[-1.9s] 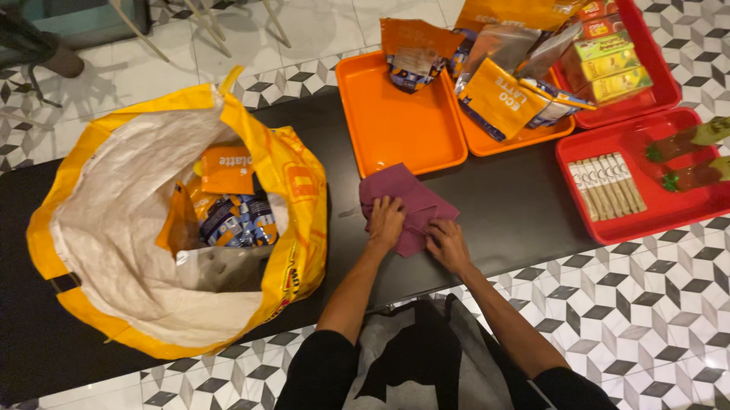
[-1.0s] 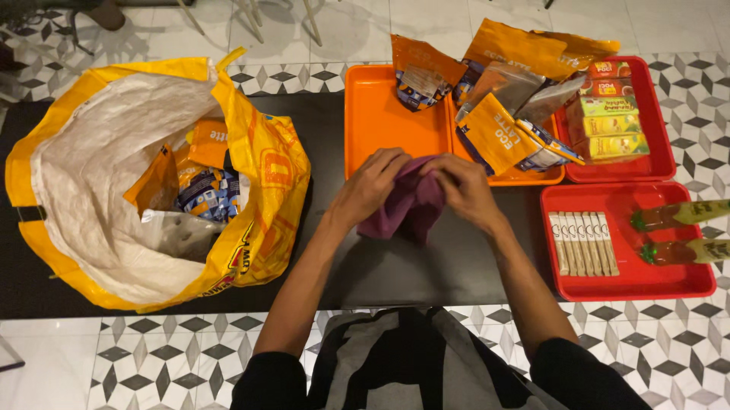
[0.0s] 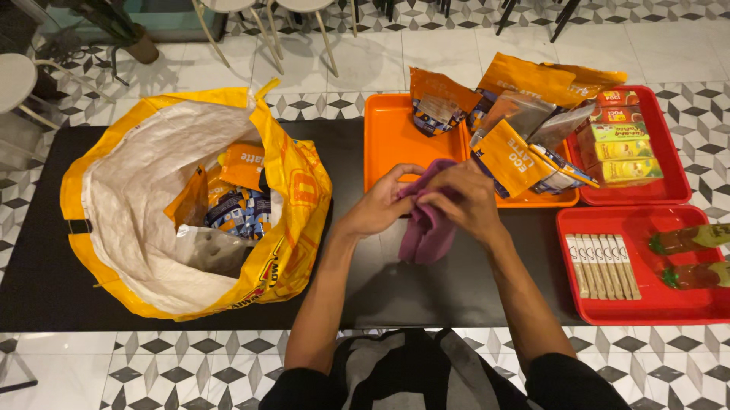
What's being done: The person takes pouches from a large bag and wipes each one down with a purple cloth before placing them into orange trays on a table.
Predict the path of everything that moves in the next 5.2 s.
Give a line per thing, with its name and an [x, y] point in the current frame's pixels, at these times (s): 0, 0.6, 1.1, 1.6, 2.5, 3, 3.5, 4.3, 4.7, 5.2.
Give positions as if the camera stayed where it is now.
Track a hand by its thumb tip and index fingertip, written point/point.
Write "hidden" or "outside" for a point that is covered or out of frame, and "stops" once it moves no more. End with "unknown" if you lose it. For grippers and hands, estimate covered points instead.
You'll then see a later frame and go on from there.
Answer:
purple cloth: [429, 216] [389, 235] [430, 209] [470, 210] [481, 250] [441, 249] [426, 250] [424, 256] [423, 249] [419, 247]
left hand: [417, 202]/[426, 171] [400, 215]/[388, 172] [416, 238]/[400, 215] [412, 248]/[407, 242] [448, 271]/[447, 263] [380, 249]/[378, 239] [371, 267]/[361, 262] [364, 244]/[361, 230] [376, 251]/[365, 239] [364, 222]/[358, 217]
right hand: [420, 198]/[428, 189] [396, 212]/[402, 201] [443, 176]/[455, 170] [515, 159]/[525, 159] [512, 216]/[517, 211] [516, 205]/[519, 202] [473, 244]/[490, 236] [484, 232]/[494, 233] [479, 230]/[491, 231] [483, 222]/[490, 221]

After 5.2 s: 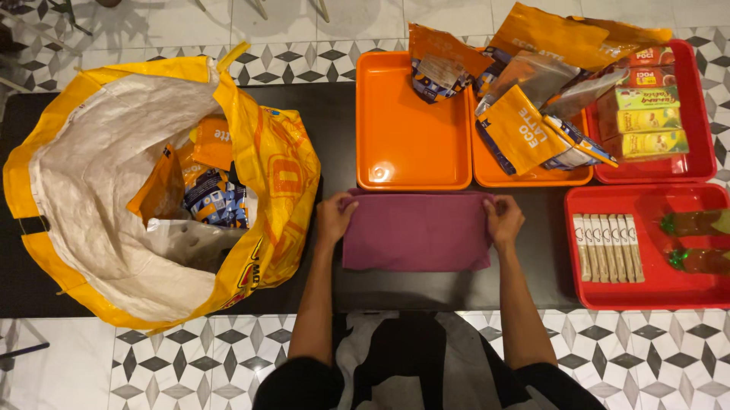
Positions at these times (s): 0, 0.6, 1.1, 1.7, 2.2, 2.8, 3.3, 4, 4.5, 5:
purple cloth: [416, 231] [417, 228] [416, 233] [455, 216] [431, 244] [415, 238] [415, 240] [387, 244] [377, 246] [375, 251]
left hand: [356, 204]/[350, 200] [359, 197]/[348, 184] [360, 216]/[351, 207] [349, 234]/[344, 230] [361, 209]/[355, 203] [388, 228]/[384, 213] [427, 249]/[413, 221] [402, 235]/[400, 223] [356, 240]/[345, 222] [347, 255]/[338, 245]
right hand: [486, 202]/[494, 201] [479, 198]/[497, 198] [486, 206]/[499, 206] [553, 201]/[556, 198] [502, 201]/[516, 193] [482, 260]/[490, 254] [492, 253]/[506, 250] [420, 251]/[427, 223] [394, 251]/[416, 238] [388, 248]/[393, 244]

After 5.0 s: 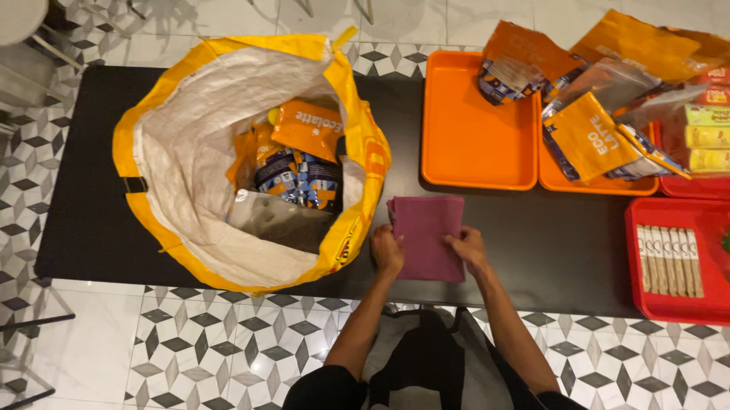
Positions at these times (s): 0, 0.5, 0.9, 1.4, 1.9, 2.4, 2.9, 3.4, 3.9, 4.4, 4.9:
purple cloth: [428, 237] [461, 206] [438, 173] [415, 167] [401, 144] [456, 178] [583, 124] [599, 133] [585, 171] [661, 171] [589, 176]
orange Eco Latte hazelnut pouch: [243, 159] [243, 159] [233, 152] [226, 156] [179, 74] [432, 62] [448, 103] [483, 126] [490, 113] [493, 105] [475, 126]
left hand: [400, 239]/[393, 229] [438, 242]/[428, 207] [260, 169]/[219, 146] [230, 170]/[235, 179] [173, 112]/[154, 93] [436, 105]/[426, 84] [527, 137]/[513, 120] [555, 152]/[521, 128] [562, 163]/[527, 131] [535, 184]/[511, 153] [502, 194]/[495, 168]
right hand: [442, 235]/[445, 232] [482, 197]/[479, 186] [463, 159]/[458, 147] [431, 158]/[419, 151] [445, 138]/[414, 118] [505, 112]/[470, 93] [591, 124]/[562, 104] [594, 157]/[566, 141] [570, 202]/[544, 185] [681, 170]/[662, 150] [562, 242]/[593, 183]

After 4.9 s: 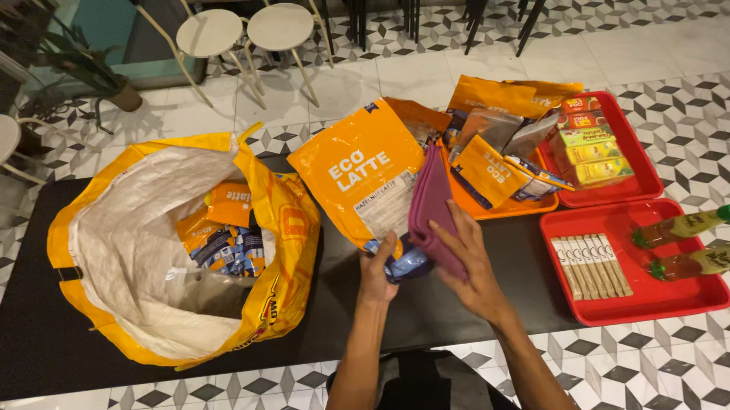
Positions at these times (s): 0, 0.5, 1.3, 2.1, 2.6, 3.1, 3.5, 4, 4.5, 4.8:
purple cloth: [435, 212] [424, 210] [422, 231] [417, 225] [403, 212] [409, 229] [424, 263] [420, 250] [420, 235] [420, 251]
orange Eco Latte hazelnut pouch: [367, 186] [363, 199] [366, 210] [367, 217] [358, 212] [355, 213] [334, 211] [341, 221] stops
left hand: [393, 238]/[388, 217] [394, 251]/[383, 227] [391, 259]/[384, 243] [395, 268]/[391, 249] [379, 261]/[387, 252] [346, 260]/[361, 238] [316, 258]/[339, 232] [321, 259]/[346, 231] [320, 267]/[346, 237] [326, 272]/[350, 249]
right hand: [431, 270]/[437, 218] [428, 254]/[425, 215] [421, 255]/[421, 222] [417, 244]/[424, 205] [396, 254]/[396, 213] [411, 267]/[417, 226] [434, 277]/[422, 266] [428, 261]/[412, 263] [426, 242]/[407, 237] [428, 253]/[410, 246]

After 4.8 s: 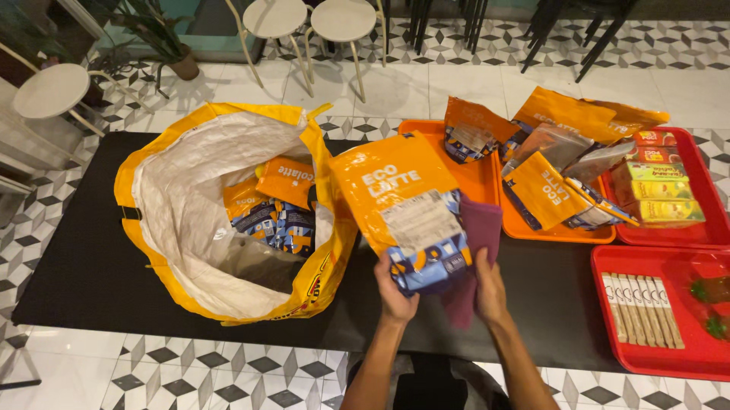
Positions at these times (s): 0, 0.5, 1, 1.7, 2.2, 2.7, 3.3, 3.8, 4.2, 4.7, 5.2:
purple cloth: [476, 251] [442, 228] [463, 233] [450, 248] [451, 248] [469, 254] [524, 253] [451, 256] [465, 256] [467, 259] [477, 281]
orange Eco Latte hazelnut pouch: [404, 212] [399, 205] [410, 197] [386, 199] [390, 202] [407, 203] [413, 211] [386, 197] [402, 197] [404, 199] [405, 215]
left hand: [381, 256]/[406, 237] [398, 255]/[419, 246] [432, 259]/[439, 241] [389, 250]/[420, 232] [393, 249]/[423, 233] [407, 255]/[436, 242] [414, 257]/[425, 234] [404, 261]/[418, 243] [426, 269]/[431, 251] [428, 268]/[438, 254] [384, 263]/[412, 238]
right hand: [486, 254]/[464, 245] [433, 275]/[441, 236] [433, 269]/[436, 235] [441, 303]/[435, 266] [432, 303]/[427, 268] [434, 299]/[428, 261] [572, 251]/[541, 260] [436, 310]/[432, 265] [437, 301]/[440, 262] [458, 305]/[449, 268] [489, 298]/[480, 289]

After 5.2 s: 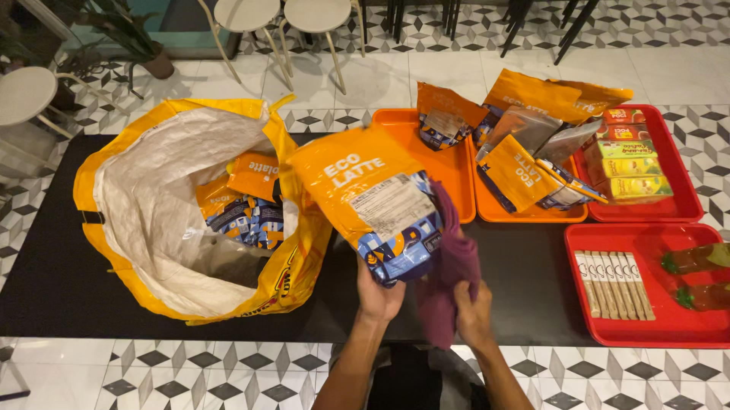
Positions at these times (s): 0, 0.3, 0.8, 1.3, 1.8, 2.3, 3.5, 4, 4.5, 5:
purple cloth: [448, 262] [466, 241] [475, 233] [427, 227] [420, 219] [441, 220] [418, 210] [408, 202] [390, 204] [414, 208]
orange Eco Latte hazelnut pouch: [374, 202] [388, 212] [414, 219] [388, 201] [373, 200] [400, 181] [393, 234] [395, 258] [394, 283] [403, 272]
left hand: [355, 250]/[383, 224] [384, 266]/[402, 241] [404, 275]/[415, 249] [398, 265]/[402, 244] [380, 248]/[390, 236] [406, 247]/[421, 225] [409, 279]/[417, 242] [407, 290]/[407, 229] [400, 267]/[397, 219] [399, 262]/[412, 228]
right hand: [460, 278]/[452, 270] [479, 246]/[462, 250] [478, 227]/[462, 226] [424, 256]/[428, 213] [426, 265]/[420, 230] [426, 266]/[419, 221] [396, 255]/[383, 211] [385, 236]/[371, 192] [372, 246]/[356, 205] [386, 230]/[378, 188]

